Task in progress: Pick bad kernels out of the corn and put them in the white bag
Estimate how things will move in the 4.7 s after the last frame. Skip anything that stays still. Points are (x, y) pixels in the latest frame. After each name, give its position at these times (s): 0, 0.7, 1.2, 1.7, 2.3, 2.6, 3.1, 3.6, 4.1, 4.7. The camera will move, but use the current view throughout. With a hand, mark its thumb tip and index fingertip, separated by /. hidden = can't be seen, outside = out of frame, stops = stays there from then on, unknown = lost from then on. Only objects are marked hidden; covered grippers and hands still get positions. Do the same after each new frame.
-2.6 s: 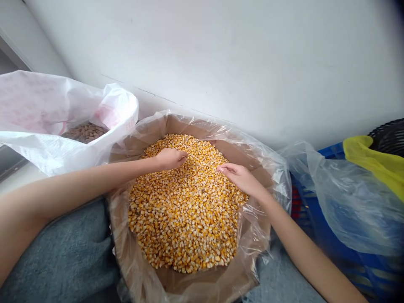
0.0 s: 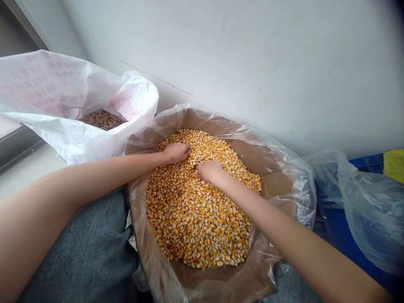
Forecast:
small bunch of brown kernels: hidden hidden hidden hidden (190, 159) (188, 159) (182, 161) (183, 162) (184, 163) hidden
left hand: (189, 151)/(186, 152) (189, 151)/(187, 151) (189, 152)/(188, 151) (201, 170)/(196, 166) (206, 154)/(198, 158) (199, 156)/(195, 160) (197, 161)/(190, 164) (197, 163)/(190, 166) stops

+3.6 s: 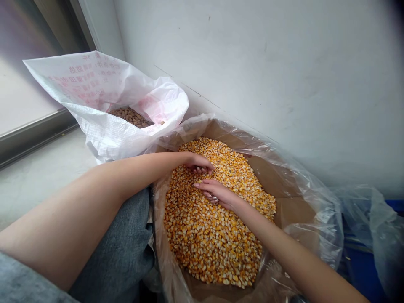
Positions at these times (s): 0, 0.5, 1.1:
right hand: (196, 184)/(203, 188) (196, 185)/(197, 195) (168, 214)/(163, 208)

